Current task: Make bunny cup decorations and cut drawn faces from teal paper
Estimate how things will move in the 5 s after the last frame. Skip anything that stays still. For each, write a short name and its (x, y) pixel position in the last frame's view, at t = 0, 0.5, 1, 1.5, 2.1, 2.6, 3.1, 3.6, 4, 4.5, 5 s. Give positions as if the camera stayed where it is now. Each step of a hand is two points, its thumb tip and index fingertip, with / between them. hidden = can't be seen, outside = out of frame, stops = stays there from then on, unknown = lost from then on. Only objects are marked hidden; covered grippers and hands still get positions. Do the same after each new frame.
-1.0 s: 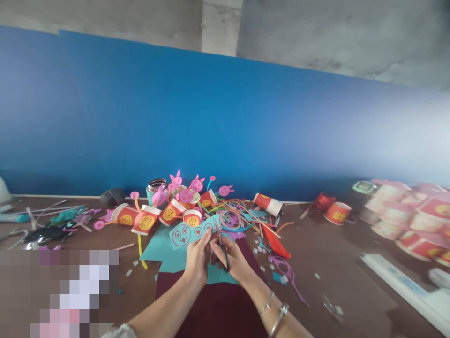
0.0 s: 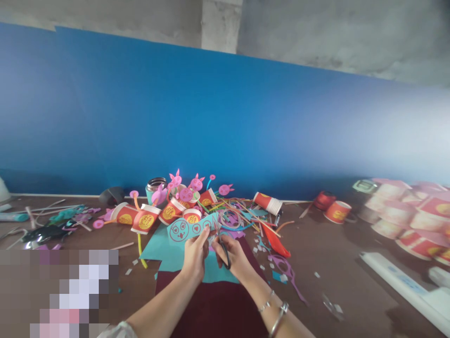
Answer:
black-handled scissors: (221, 242) (221, 243) (221, 243) (221, 242) (222, 243) (222, 242) (222, 242) (226, 240) (232, 235) (230, 236) (223, 246)
teal paper strip with drawn faces: (194, 228) (193, 228) (193, 228) (193, 227) (194, 227) (194, 227) (195, 227) (209, 221) (219, 216) stops
left hand: (210, 226)/(206, 247) (213, 227)/(215, 235) stops
right hand: (210, 243)/(216, 250) (212, 243)/(216, 251) (210, 244)/(216, 251) (210, 244)/(217, 252) (209, 246)/(215, 251) (210, 245)/(217, 253) (211, 244)/(217, 252) (215, 241)/(219, 246) (224, 236)/(226, 241) (222, 238)/(222, 240) (214, 254)/(214, 253)

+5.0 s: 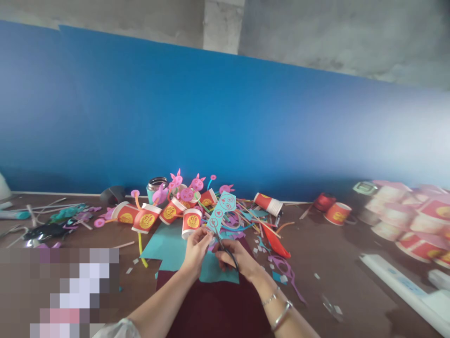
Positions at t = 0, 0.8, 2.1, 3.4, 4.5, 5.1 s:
teal paper strip with drawn faces: (220, 212) (221, 211) (224, 214) (227, 215) (230, 218) (233, 220)

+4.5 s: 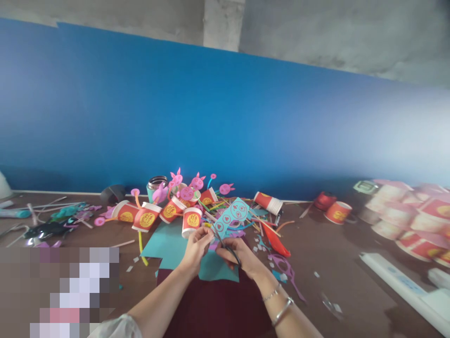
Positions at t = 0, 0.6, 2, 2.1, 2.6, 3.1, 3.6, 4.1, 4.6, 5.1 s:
black-handled scissors: (223, 245) (223, 245) (225, 245) (225, 246) (223, 255) (228, 268) (231, 265) (228, 242) (223, 243) (223, 242)
teal paper strip with drawn faces: (230, 217) (233, 219) (240, 224) (240, 225) (230, 232) (229, 235) (228, 237) (200, 221) stops
left hand: (215, 232)/(210, 236) (215, 233)/(210, 237) (213, 241)/(208, 241) (212, 241)/(207, 241) (210, 238)/(206, 239) unknown
right hand: (214, 250)/(218, 255) (216, 252)/(220, 257) (218, 253)/(215, 243) (217, 253)/(214, 244) (222, 268)/(220, 267) (230, 282)/(229, 285) (234, 276)/(229, 280) (220, 247)/(219, 246) (213, 245)/(215, 250) (211, 242)/(216, 250)

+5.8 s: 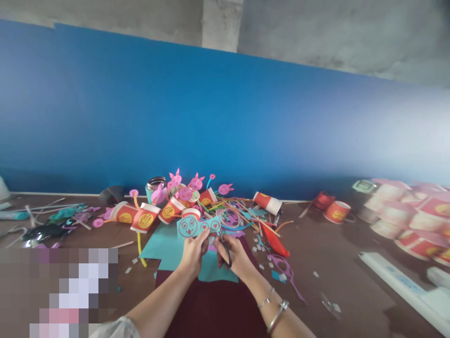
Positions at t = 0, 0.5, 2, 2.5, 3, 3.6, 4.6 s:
teal paper strip with drawn faces: (200, 226) (199, 222) (201, 221) (201, 221) (200, 221) (200, 216) (200, 212)
left hand: (210, 227)/(203, 247) (207, 225)/(203, 239) (216, 231)/(213, 239) (217, 231)/(216, 240) (216, 230)/(214, 239) (212, 227)/(208, 237) (210, 226)/(212, 233)

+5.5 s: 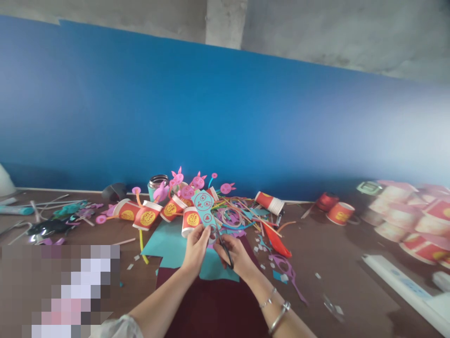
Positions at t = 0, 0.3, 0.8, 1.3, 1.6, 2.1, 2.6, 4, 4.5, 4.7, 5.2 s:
teal paper strip with drawn faces: (205, 209) (208, 210) (213, 208) (214, 211) (215, 211) (218, 211) (219, 212) (228, 217) (230, 222) (232, 223) (233, 226)

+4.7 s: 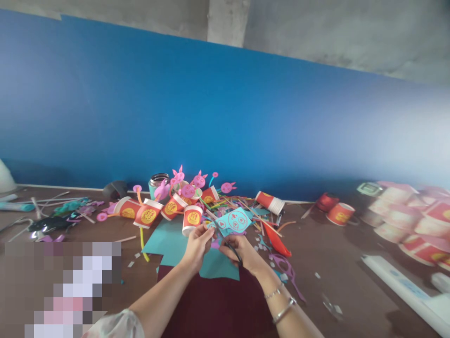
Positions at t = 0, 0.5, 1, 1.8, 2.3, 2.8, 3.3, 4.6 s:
black-handled scissors: (225, 240) (226, 240) (227, 241) (228, 241) (231, 247) (234, 246) (229, 245) (227, 244)
teal paper strip with drawn faces: (232, 223) (234, 225) (234, 233) (235, 235) (227, 232) hidden hidden hidden
small teal paper cutout: hidden hidden hidden hidden hidden (206, 222) (217, 232) (218, 233)
left hand: (216, 227)/(211, 234) (217, 227)/(212, 236) (215, 226)/(210, 233) (215, 226)/(210, 235) (208, 221)/(205, 230) (211, 223)/(206, 231) (221, 230)/(214, 239) (221, 232)/(215, 241)
right hand: (216, 250)/(223, 252) (217, 249)/(222, 248) (219, 249)/(224, 248) (220, 251)/(225, 251) (229, 258)/(225, 255) (240, 255)/(225, 249) (226, 252)/(218, 248) (219, 251)/(221, 252)

